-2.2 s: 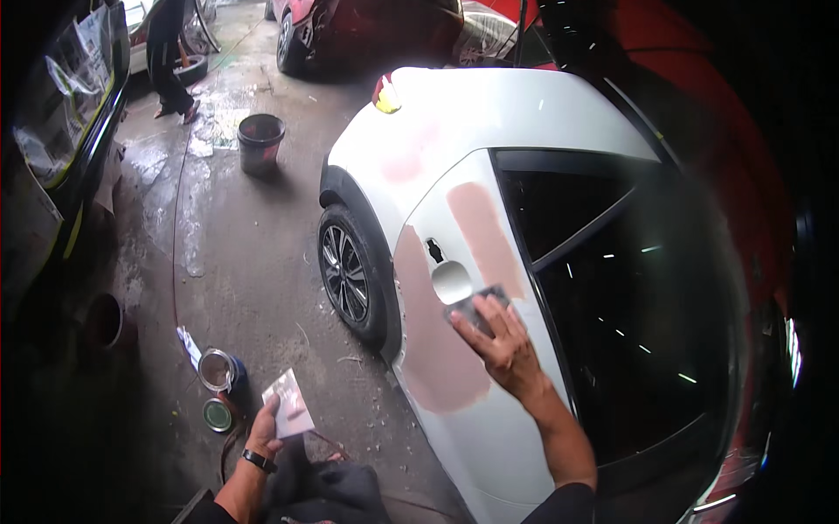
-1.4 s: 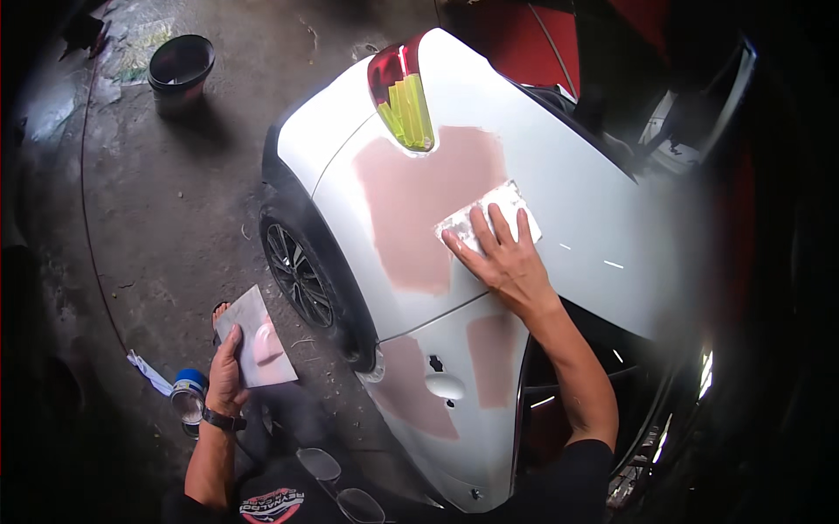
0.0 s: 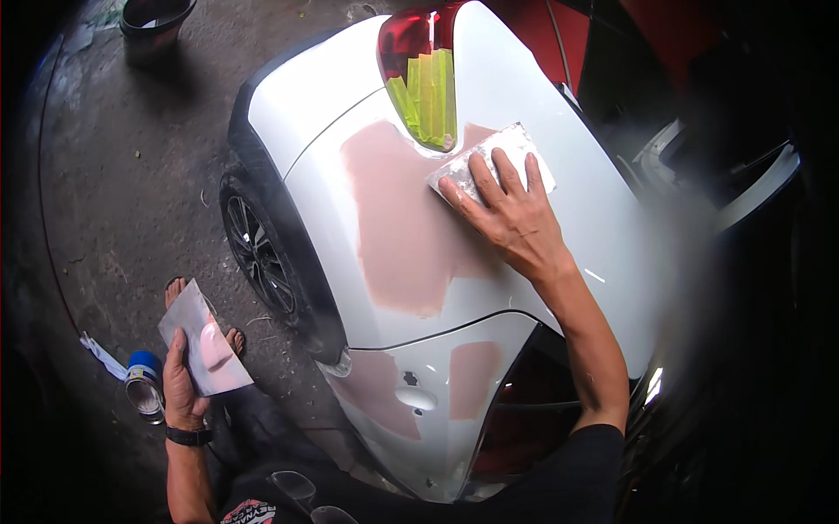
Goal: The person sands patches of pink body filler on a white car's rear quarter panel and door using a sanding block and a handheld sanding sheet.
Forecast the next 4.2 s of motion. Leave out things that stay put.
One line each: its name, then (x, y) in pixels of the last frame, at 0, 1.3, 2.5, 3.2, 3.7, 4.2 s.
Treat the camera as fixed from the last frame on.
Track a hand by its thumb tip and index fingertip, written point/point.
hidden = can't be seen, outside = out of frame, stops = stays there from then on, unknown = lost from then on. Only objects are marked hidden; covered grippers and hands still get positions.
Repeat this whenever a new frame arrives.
metal plate with pink filler blob: (204, 341) (208, 340) (210, 336) (236, 329) (290, 326) (288, 288)
bare metal spreader blade: (494, 170) (490, 172) (491, 169) (495, 225) (503, 251) (520, 187)
left hand: (177, 326)/(200, 313) (179, 327)/(201, 313) (181, 323)/(203, 310) (207, 313)/(230, 300) (260, 309)/(283, 304) (235, 272)/(282, 247)
right hand: (484, 201)/(444, 180) (480, 200)/(442, 177) (476, 199)/(446, 178) (483, 256)/(451, 237) (494, 283)/(464, 258) (522, 224)/(485, 193)

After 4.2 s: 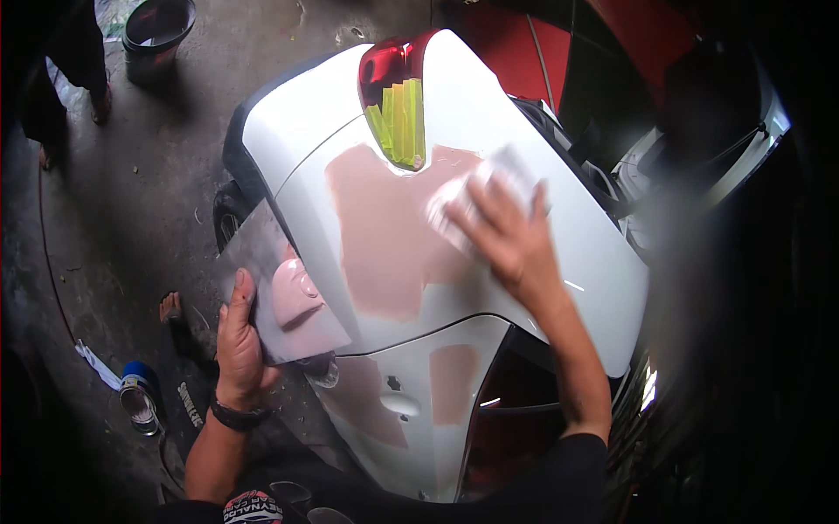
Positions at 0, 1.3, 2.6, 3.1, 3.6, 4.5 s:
metal plate with pink filler blob: (281, 288) (295, 333) (296, 28) (276, 22) outside (316, 116)
bare metal spreader blade: (482, 199) (399, 362) (355, 324) (381, 286) (382, 203) (319, 184)
left hand: (236, 272)/(276, 254) (271, 327)/(268, 331) outside/(311, 24) outside/(305, 21) outside (353, 116)/(331, 144)
right hand: (487, 232)/(450, 206) (398, 395)/(380, 353) (346, 320)/(370, 326) (369, 277)/(391, 293) (360, 194)/(396, 213) (298, 182)/(332, 186)

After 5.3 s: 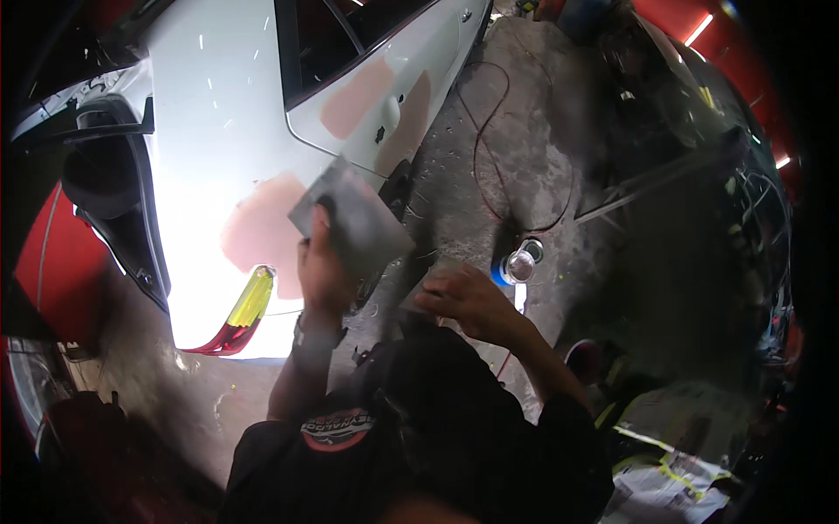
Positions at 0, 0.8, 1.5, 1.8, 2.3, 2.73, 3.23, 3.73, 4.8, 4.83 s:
metal plate with pink filler blob: (350, 220) (393, 138) (364, 117) (336, 209) (352, 276) (352, 287) (345, 276) (349, 285) stops
bare metal spreader blade: (433, 291) (509, 167) (422, 105) (429, 102) (359, 119) (335, 120) (344, 124) (338, 130) stops
left hand: (329, 218)/(354, 205) (373, 133)/(390, 130) (354, 125)/(363, 130) (325, 217)/(323, 209) (334, 288)/(335, 270) (337, 302)/(337, 282) (328, 290)/(327, 268) (331, 296)/(331, 277) stops
right hand: (451, 314)/(422, 296) (507, 189)/(490, 158) (431, 144)/(410, 131) (440, 105)/(430, 102) (366, 130)/(340, 119) (340, 137)/(315, 129) (352, 140)/(323, 133) (339, 147)/(315, 140) stops

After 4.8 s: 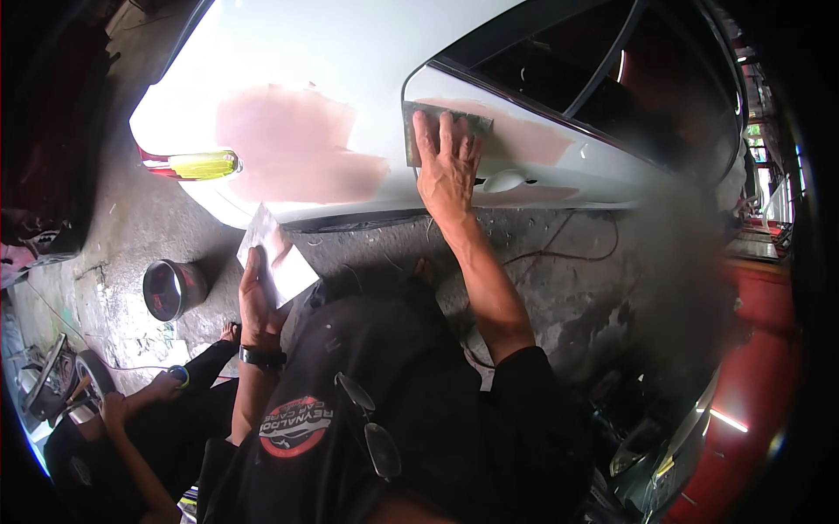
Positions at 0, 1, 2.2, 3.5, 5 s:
metal plate with pink filler blob: (275, 257) (277, 251) (297, 243) (281, 213) (276, 257)
bare metal spreader blade: (444, 135) (439, 174) (463, 178) (504, 150) (492, 138)
left hand: (251, 248)/(273, 233) (251, 244)/(273, 229) (268, 232)/(291, 215) (262, 220)/(258, 205) (269, 274)/(259, 248)
right hand: (426, 149)/(420, 114) (428, 187)/(413, 156) (466, 199)/(465, 162) (494, 161)/(492, 129) (477, 146)/(475, 114)

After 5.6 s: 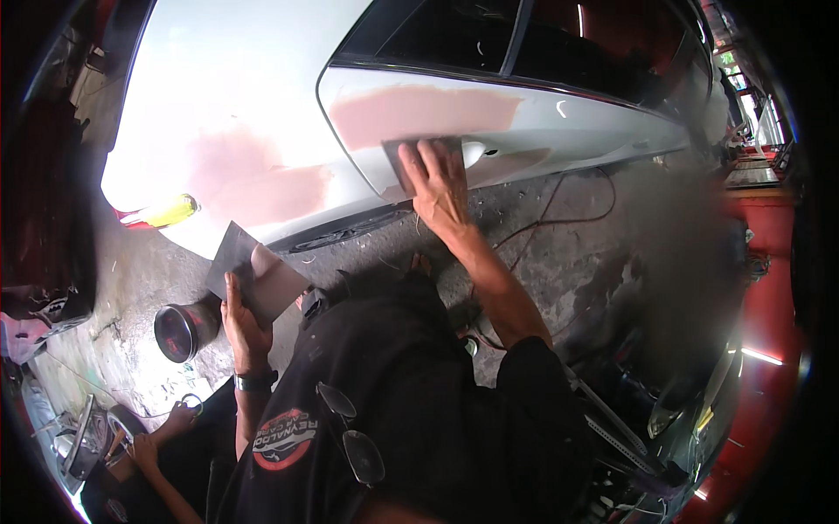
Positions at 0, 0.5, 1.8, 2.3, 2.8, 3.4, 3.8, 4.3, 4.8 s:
bare metal spreader blade: (423, 165) (398, 120) (391, 180) (458, 115) (439, 130) (460, 144) (433, 131) (469, 136) (459, 122)
left hand: (235, 278)/(246, 267) (231, 292)/(240, 284) (246, 300)/(235, 281) (227, 285)/(248, 276) (243, 298)/(240, 281) (256, 304)/(238, 279) (250, 296)/(238, 276) (222, 266)/(250, 252) (221, 273)/(244, 254)
right hand: (419, 173)/(401, 143) (387, 135)/(372, 100) (393, 192)/(371, 160) (456, 128)/(439, 96) (433, 143)/(417, 111) (450, 159)/(438, 127) (426, 152)/(412, 114) (459, 148)/(452, 119) (454, 143)/(442, 107)

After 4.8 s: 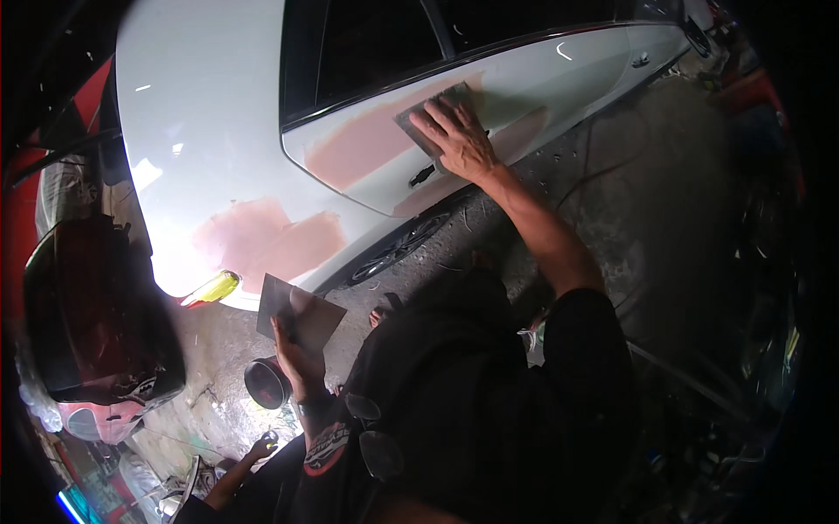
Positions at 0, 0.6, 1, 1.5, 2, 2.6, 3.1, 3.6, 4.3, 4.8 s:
metal plate with pink filler blob: (299, 314) (302, 306) (302, 311) (305, 306) (307, 310) (305, 302) (305, 302) (305, 303) (305, 300) (309, 293)
bare metal spreader blade: (437, 121) (457, 128) (434, 134) (462, 110) (460, 121) (465, 101) (472, 150) (473, 98) (488, 91) (496, 132)
left hand: (273, 321)/(289, 300) (272, 317)/(293, 296) (276, 317)/(295, 297) (284, 312)/(299, 296) (281, 314)/(299, 295) (279, 306)/(296, 288) (280, 305)/(296, 287) (301, 309)/(297, 292) (280, 304)/(296, 283) (281, 297)/(300, 275)
right hand: (443, 141)/(412, 115) (454, 148)/(429, 122) (440, 159)/(410, 129) (468, 126)/(444, 104) (469, 142)/(440, 120) (469, 121)/(446, 97) (470, 166)/(446, 148) (476, 116)/(454, 92) (490, 109)/(470, 86) (496, 144)/(477, 123)

